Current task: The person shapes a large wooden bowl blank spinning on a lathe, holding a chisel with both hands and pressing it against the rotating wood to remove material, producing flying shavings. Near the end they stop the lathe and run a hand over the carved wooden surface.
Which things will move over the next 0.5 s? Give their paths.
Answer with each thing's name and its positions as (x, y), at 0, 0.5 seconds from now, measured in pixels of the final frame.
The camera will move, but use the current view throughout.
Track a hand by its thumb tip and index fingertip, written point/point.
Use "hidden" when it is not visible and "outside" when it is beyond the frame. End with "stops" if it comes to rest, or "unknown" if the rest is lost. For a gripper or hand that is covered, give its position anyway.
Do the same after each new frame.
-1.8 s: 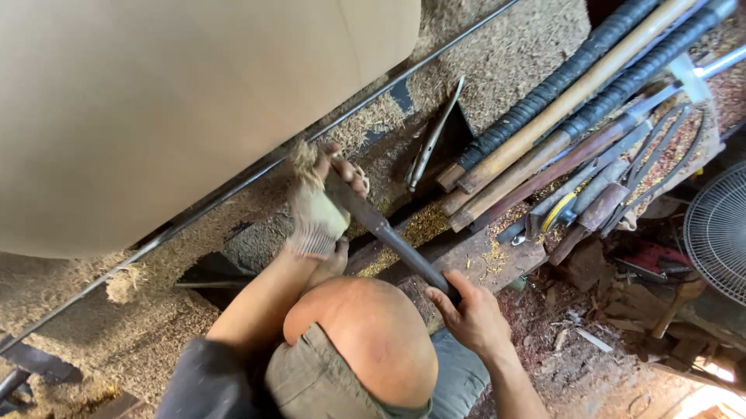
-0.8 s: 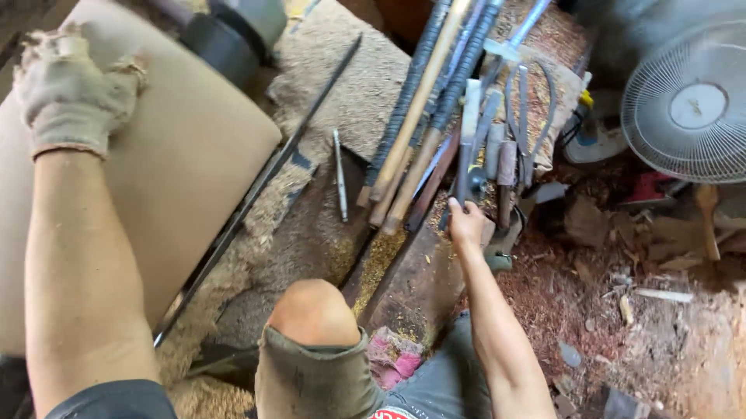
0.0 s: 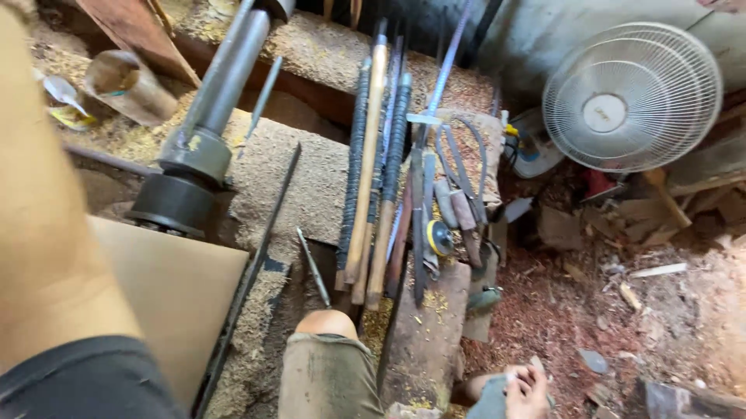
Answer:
left hand: (225, 106)/(206, 97) (418, 266)/(399, 253)
right hand: (513, 376)/(531, 366) (448, 319)/(456, 310)

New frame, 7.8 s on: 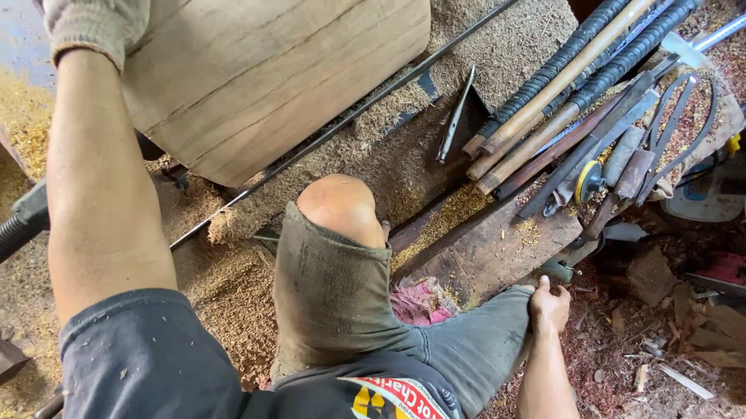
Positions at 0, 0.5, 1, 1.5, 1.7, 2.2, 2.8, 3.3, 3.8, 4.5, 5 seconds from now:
large wooden bowl blank: hidden hidden hidden (291, 74) (286, 49) (286, 49) (274, 18) (304, 9) (314, 11) (285, 20) (314, 32)
right hand: (544, 276)/(562, 287) (552, 269)/(568, 280) (571, 278)/(586, 289) (577, 275)/(591, 286) (587, 279)/(614, 292) (381, 87)/(410, 41) (248, 55)/outside (325, 121)/(328, 76) outside (326, 46)/outside (393, 98)/(408, 51)

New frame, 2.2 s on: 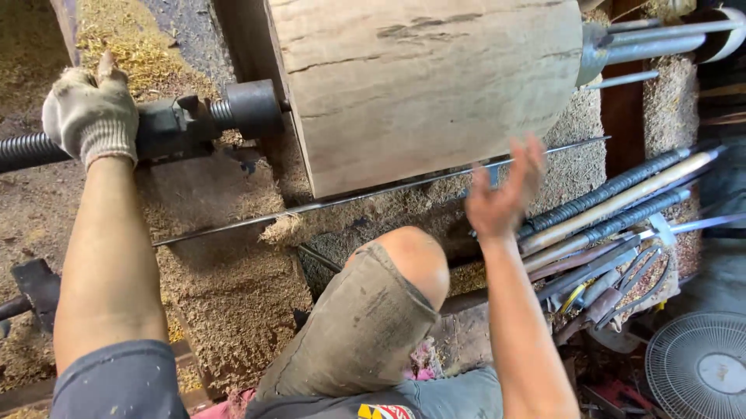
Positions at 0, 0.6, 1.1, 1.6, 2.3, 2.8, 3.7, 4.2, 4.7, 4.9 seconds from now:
large wooden bowl blank: (425, 87) (425, 74) (437, 71) (440, 75) (420, 72) (417, 81) (403, 85) (413, 89) (424, 92) (433, 86)
left hand: (113, 59)/(84, 97) (120, 67)/(96, 102) (112, 51)/(90, 86) (123, 56)/(92, 88) (118, 70)/(89, 108) (126, 63)/(103, 102) (98, 95)/(92, 107) (103, 91)/(100, 97) (120, 78)/(107, 100) (134, 71)/(113, 97)
right hand: (479, 168)/(517, 146) (397, 95)/(427, 51) (413, 168)/(440, 137) outside (455, 117)/(484, 76) (462, 169)/(495, 143) (486, 22)/outside (499, 103)/(536, 74) (485, 151)/(530, 126) (490, 167)/(526, 143)

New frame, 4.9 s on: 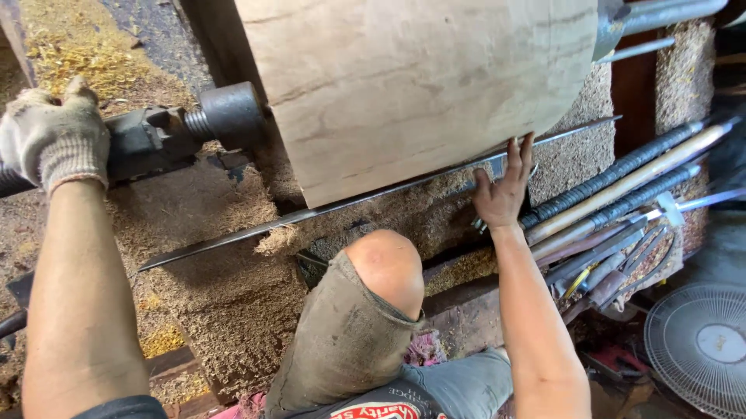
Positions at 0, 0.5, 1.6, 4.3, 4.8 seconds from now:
large wooden bowl blank: (420, 79) (432, 75) (420, 91) (428, 107) (436, 113)
left hand: (80, 83)/(59, 114) (81, 93)/(58, 131) (65, 79)/(35, 103) (51, 117)/(45, 147) (81, 106)/(61, 129)
right hand: (482, 166)/(519, 140) (391, 2)/outside (403, 189)/(433, 150) (440, 107)/(448, 68) (416, 185)/(445, 158)

